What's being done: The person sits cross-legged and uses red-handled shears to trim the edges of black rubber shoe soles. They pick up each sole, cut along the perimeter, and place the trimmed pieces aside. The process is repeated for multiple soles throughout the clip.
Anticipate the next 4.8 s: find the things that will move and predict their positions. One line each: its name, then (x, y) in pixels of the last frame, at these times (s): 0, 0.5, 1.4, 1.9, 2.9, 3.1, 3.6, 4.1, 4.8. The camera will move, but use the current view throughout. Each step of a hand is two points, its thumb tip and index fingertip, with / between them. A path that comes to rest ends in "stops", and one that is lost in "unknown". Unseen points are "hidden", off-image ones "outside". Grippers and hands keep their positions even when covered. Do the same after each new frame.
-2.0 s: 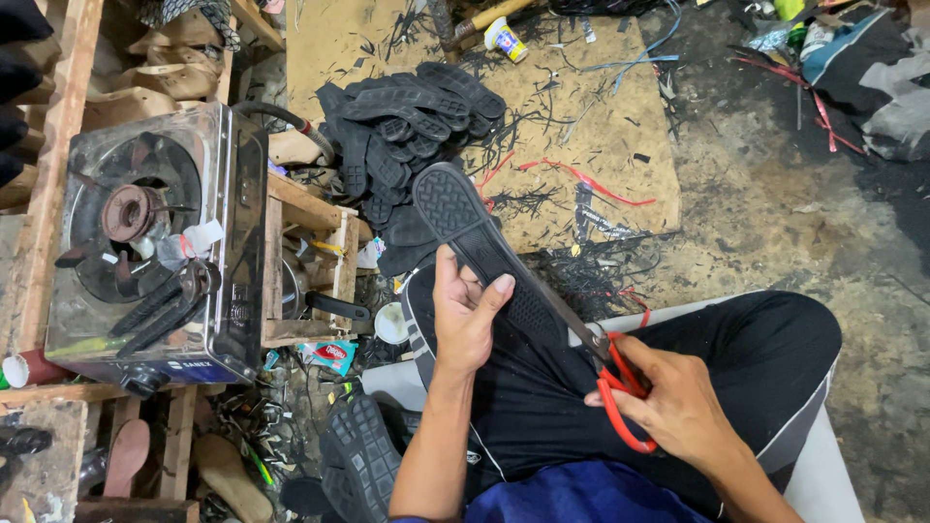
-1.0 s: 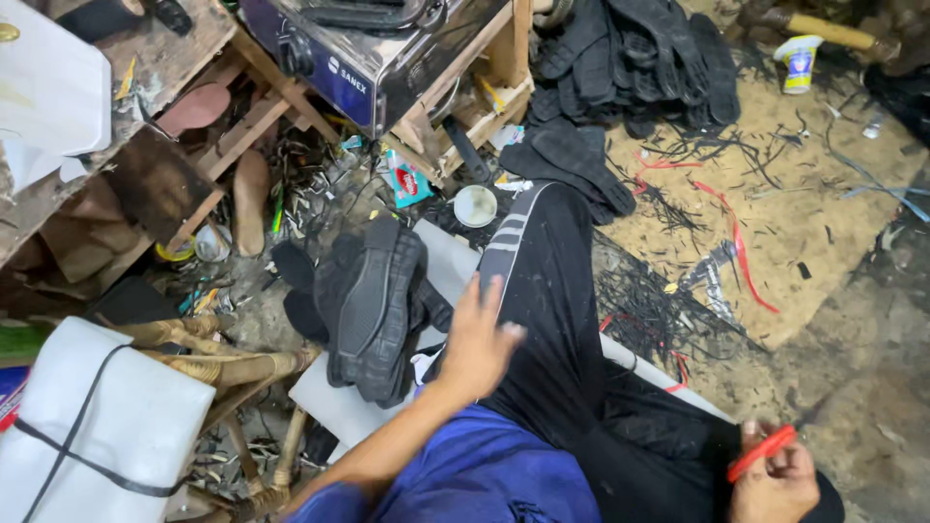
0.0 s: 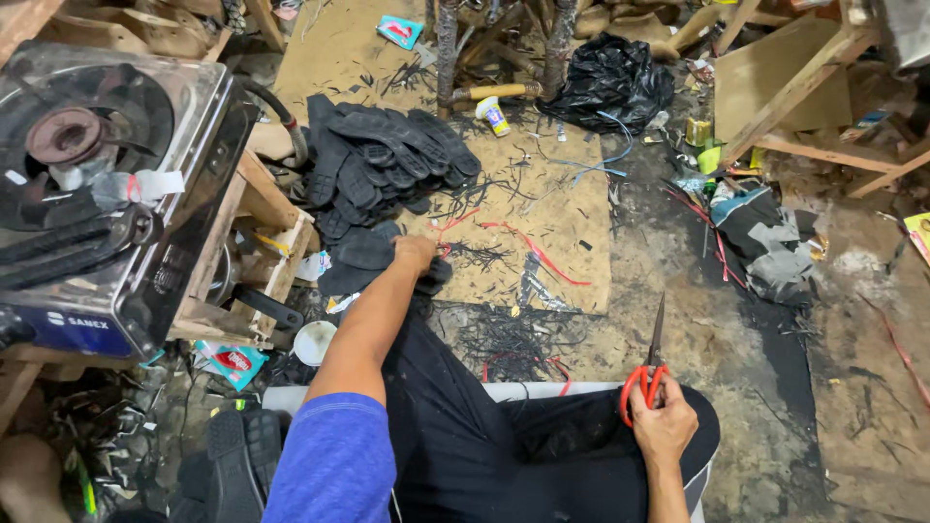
red-handled shears: (651, 366) (650, 371) (531, 446) (523, 450) (532, 451) (525, 449) (525, 445) (523, 441) (528, 454)
black rubber shoe sole: (407, 261) (480, 282) (439, 330) (429, 332) (433, 336) (439, 341) (455, 353) (462, 362) (457, 383)
left hand: (430, 262)/(434, 243) (466, 234)/(469, 221) (445, 327)/(431, 286) (437, 323)/(416, 279) (450, 338)/(431, 288) (454, 343)/(437, 293) (472, 364)/(459, 317) (476, 378)/(466, 337) (457, 353)/(451, 317)
right hand: (631, 367)/(654, 355) (630, 367)/(648, 352) (507, 485)/(547, 434) (493, 490)/(535, 445) (505, 496)/(540, 438) (500, 496)/(534, 436) (500, 489)/(535, 428) (499, 485)/(533, 426) (516, 485)/(536, 464)

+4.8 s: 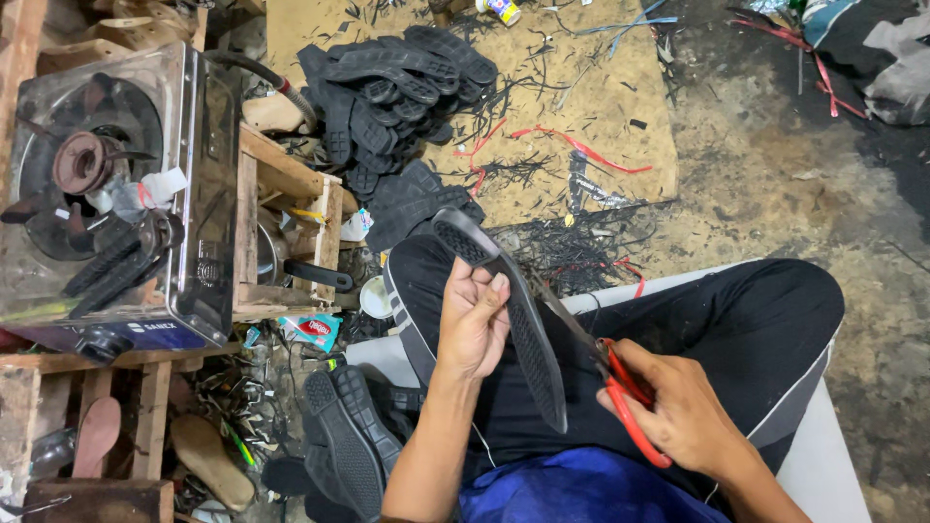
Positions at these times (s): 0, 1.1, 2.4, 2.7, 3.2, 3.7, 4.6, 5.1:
red-handled shears: (606, 363) (615, 347) (616, 372) (649, 303) (608, 354) (621, 351) (587, 375) (589, 371)
black rubber shoe sole: (514, 308) (522, 298) (497, 303) (543, 321) (501, 318) (503, 302) (515, 332) (518, 334)
left hand: (506, 278)/(491, 243) (524, 301)/(496, 243) (494, 294)/(467, 246) (543, 330)/(529, 275) (495, 313)/(502, 252) (509, 307)/(481, 253) (505, 308)/(504, 282) (510, 319)/(506, 286)
right hand: (598, 395)/(617, 372) (600, 383)/(617, 369) (610, 418)/(612, 379) (588, 357)/(609, 325) (589, 388)/(600, 370) (585, 388)/(597, 365) (581, 422)/(591, 358) (576, 407)/(604, 384)

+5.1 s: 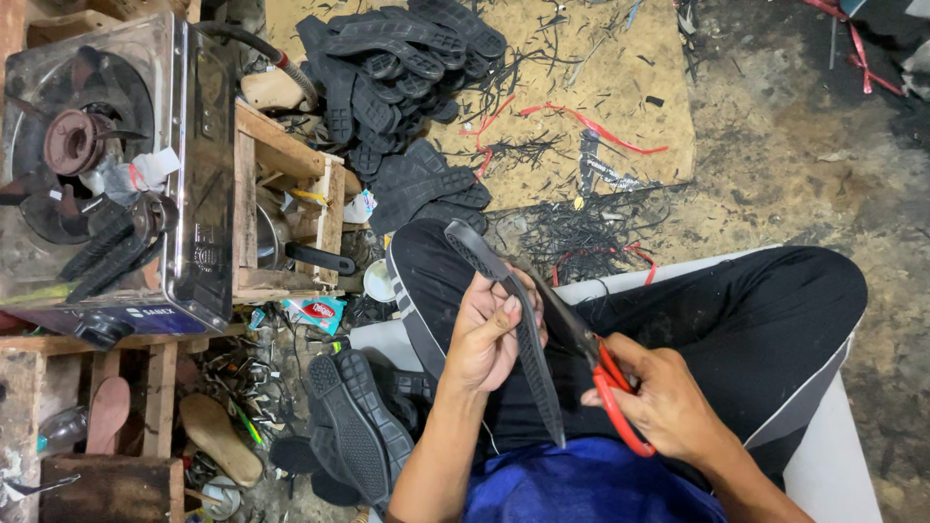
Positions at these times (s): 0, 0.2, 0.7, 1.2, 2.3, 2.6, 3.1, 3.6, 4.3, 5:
red-handled shears: (596, 360) (594, 349) (610, 360) (595, 332) (645, 316) (653, 314) (670, 326) (672, 331) (680, 335) (698, 319)
black rubber shoe sole: (523, 323) (535, 316) (522, 310) (541, 313) (576, 294) (578, 292) (556, 263) (562, 268) (558, 282) (540, 275)
left hand: (515, 307)/(512, 273) (532, 300)/(511, 250) (483, 273)/(477, 241) (520, 296)/(514, 268) (554, 285)/(554, 240) (562, 280)/(562, 242) (550, 269)/(560, 225) (541, 273)/(568, 226) (536, 287)/(557, 198) (524, 274)/(543, 253)
right hand: (581, 396)/(610, 374) (579, 416)/(596, 387) (602, 414)/(614, 339) (573, 383)/(612, 317) (626, 379)/(682, 310) (623, 385)/(682, 308) (650, 380)/(706, 337) (657, 389)/(703, 328) (679, 397)/(705, 319) (684, 369)/(717, 309)

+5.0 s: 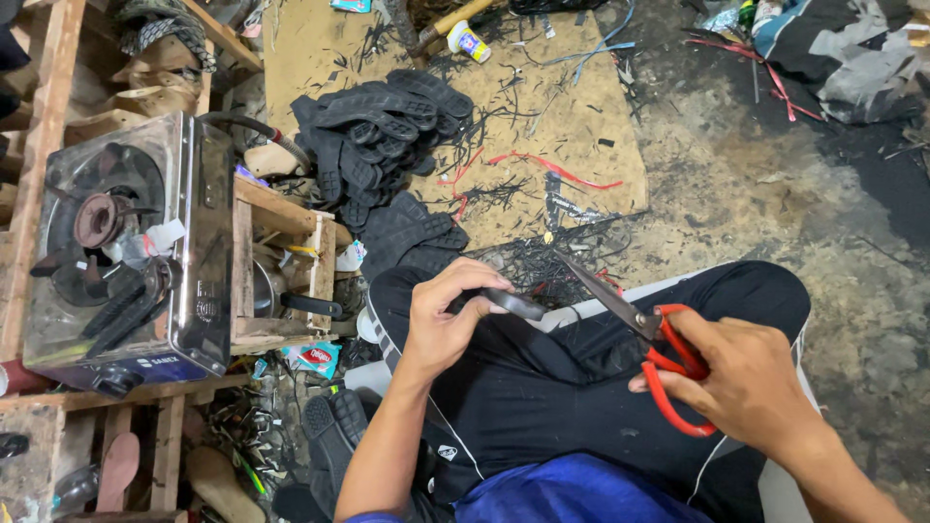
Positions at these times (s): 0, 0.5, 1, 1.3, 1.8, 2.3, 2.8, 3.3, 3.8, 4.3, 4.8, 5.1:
red-handled shears: (651, 333) (633, 348) (630, 373) (620, 324) (619, 321) (622, 318) (603, 341) (636, 361) (627, 351) (620, 350) (620, 319) (583, 353)
black rubber shoe sole: (501, 302) (515, 318) (528, 339) (525, 361) (512, 340) (571, 279) (527, 291) (477, 265) (498, 305) (505, 313) (505, 317) (498, 314)
left hand: (489, 303)/(501, 282) (490, 310)/(503, 289) (497, 324)/(511, 304) (448, 280)/(482, 234) (473, 291)/(526, 262) (579, 362)/(565, 296) (527, 301)/(510, 261) (507, 299)/(465, 241) (459, 276)/(443, 244) (467, 282)/(462, 246) (463, 267)/(462, 235) (467, 284)/(446, 259)
right hand: (644, 381)/(667, 322) (631, 396)/(659, 330) (640, 434)/(648, 375) (613, 378)/(642, 318) (626, 369)/(659, 320) (597, 354)/(599, 307) (591, 369)/(595, 340) (607, 389)/(623, 380) (598, 384)/(608, 362) (604, 384)/(628, 366) (604, 358)/(611, 349) (567, 398)/(600, 369)

